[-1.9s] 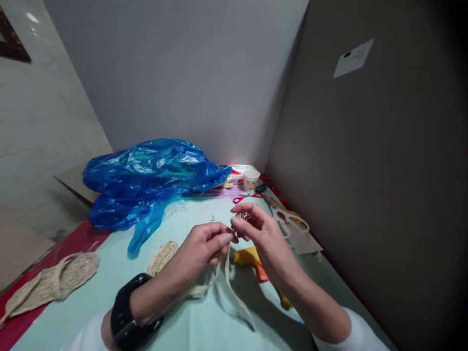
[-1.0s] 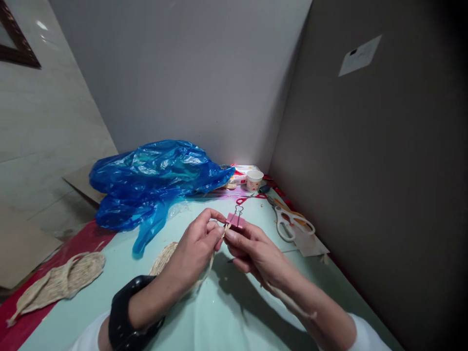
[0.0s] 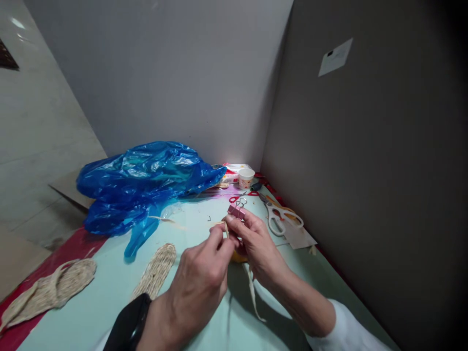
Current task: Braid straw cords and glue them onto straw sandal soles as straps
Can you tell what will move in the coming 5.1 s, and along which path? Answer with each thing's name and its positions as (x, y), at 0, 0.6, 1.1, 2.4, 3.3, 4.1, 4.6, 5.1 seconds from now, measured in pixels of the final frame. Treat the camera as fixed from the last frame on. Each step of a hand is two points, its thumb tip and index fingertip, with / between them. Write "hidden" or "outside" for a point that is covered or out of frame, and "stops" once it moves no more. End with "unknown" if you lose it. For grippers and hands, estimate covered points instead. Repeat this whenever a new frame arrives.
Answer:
pink binder clip: (236, 212) (220, 224) (220, 222) (184, 223) (209, 228) (208, 217) (211, 224) (212, 223)
bunch of straw cords: (227, 230) (209, 246) (213, 244) (169, 258) (204, 252) (208, 240) (208, 241) (206, 247)
yellow hot glue gun: (240, 256) hidden hidden (254, 255) (275, 245) stops
left hand: (223, 251)/(235, 249) (224, 225)/(226, 232) (220, 222)/(225, 235) (189, 230)/(186, 230) (213, 233)/(209, 240) (213, 222)/(211, 232) (214, 234)/(213, 238) (213, 230)/(212, 240)
right hand: (226, 213)/(227, 219) (211, 227)/(220, 246) (213, 235)/(216, 237) (261, 264)/(253, 243) (214, 215)/(212, 221) (213, 207)/(211, 213) (218, 217)/(213, 219) (211, 236)/(212, 244)

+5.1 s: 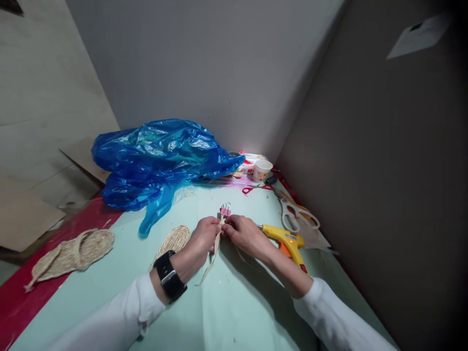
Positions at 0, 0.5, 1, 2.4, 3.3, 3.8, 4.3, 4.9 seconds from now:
left hand: (228, 219)/(226, 229) (227, 226)/(223, 234) (227, 247)/(233, 248) (227, 223)/(224, 219) (229, 227)/(227, 226) (228, 231)/(227, 231) (228, 232)/(225, 230) (221, 236)/(216, 237)
right hand: (225, 224)/(225, 232) (221, 224)/(223, 225) (218, 223)/(219, 222) (219, 231)/(222, 228) (228, 255)/(220, 249) (233, 227)/(229, 225) (218, 227)/(220, 222) (219, 226)/(222, 223)

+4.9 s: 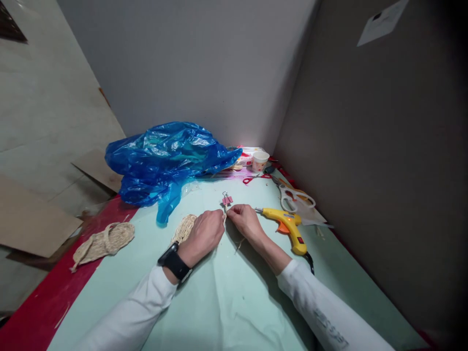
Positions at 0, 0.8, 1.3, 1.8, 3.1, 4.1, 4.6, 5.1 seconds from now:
left hand: (226, 220)/(222, 222) (227, 212)/(224, 214) (234, 213)/(231, 211) (231, 212)/(229, 212) (228, 213)/(225, 217) (236, 215)/(234, 219) (233, 212)/(231, 212) (233, 215)/(232, 215)
right hand: (224, 212)/(227, 210) (225, 208)/(227, 204) (227, 213)/(229, 210) (239, 218)/(236, 222) (224, 215)/(226, 217) (224, 214)/(223, 216) (228, 216)/(230, 219) (234, 229)/(229, 228)

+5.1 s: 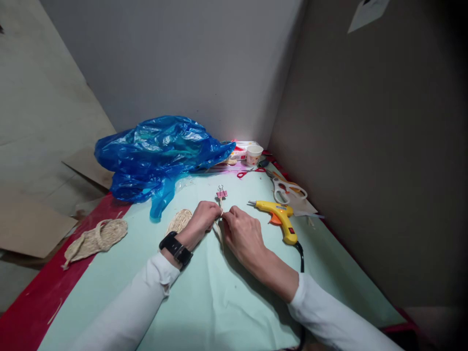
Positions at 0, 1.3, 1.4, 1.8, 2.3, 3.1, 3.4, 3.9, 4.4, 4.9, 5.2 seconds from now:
left hand: (227, 208)/(225, 208) (227, 232)/(228, 238) (231, 235)/(228, 240) (227, 206)/(227, 214) (226, 208)/(225, 210) (226, 213)/(224, 219) (226, 213)/(222, 223) (216, 217)/(216, 227) (219, 236)/(229, 233) (223, 211)/(222, 221) (227, 210)/(223, 219)
right hand: (227, 222)/(222, 221) (217, 208)/(218, 212) (218, 207)/(218, 211) (219, 208)/(219, 213) (230, 215)/(224, 216) (225, 224)/(223, 226) (217, 212)/(220, 218) (217, 211)/(221, 218) (216, 211)/(216, 214) (216, 213)/(215, 215) (224, 215)/(223, 225)

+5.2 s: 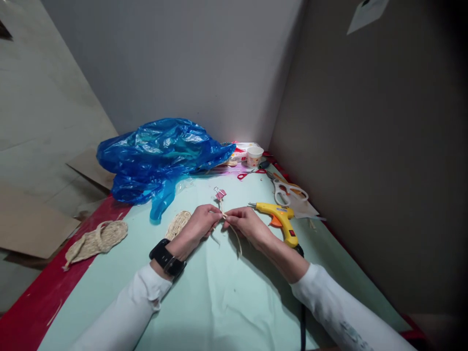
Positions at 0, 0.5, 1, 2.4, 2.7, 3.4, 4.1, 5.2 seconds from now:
left hand: (227, 212)/(223, 221) (226, 215)/(224, 219) (226, 215)/(221, 226) (229, 218)/(225, 225) (225, 220)/(223, 225) (225, 223)/(220, 228) (221, 225)/(219, 235) (227, 218)/(226, 229)
right hand: (224, 217)/(223, 227) (230, 232)/(223, 232) (226, 221)/(224, 223) (223, 218)/(222, 228) (232, 222)/(228, 230) (226, 239)/(219, 238) (222, 220)/(225, 233) (223, 219)/(223, 226)

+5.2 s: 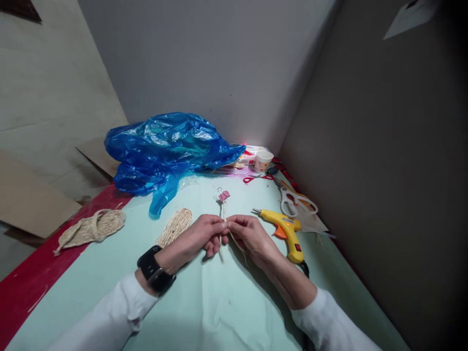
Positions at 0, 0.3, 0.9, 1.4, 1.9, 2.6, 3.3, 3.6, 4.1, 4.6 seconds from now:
left hand: (229, 222)/(226, 233) (225, 229)/(223, 232) (224, 229)/(221, 234) (223, 232)/(222, 236) (220, 229)/(220, 242) (220, 214)/(219, 221) (228, 228)/(222, 235) (224, 232)/(219, 237) (223, 234)/(218, 238) (224, 233)/(224, 242)
right hand: (225, 222)/(224, 229) (228, 229)/(225, 226) (229, 240)/(223, 239) (227, 221)/(225, 225) (226, 227)/(229, 241) (224, 225)/(226, 232) (227, 233)/(225, 230) (234, 248)/(226, 243) (226, 236)/(225, 242) (225, 229)/(225, 243)

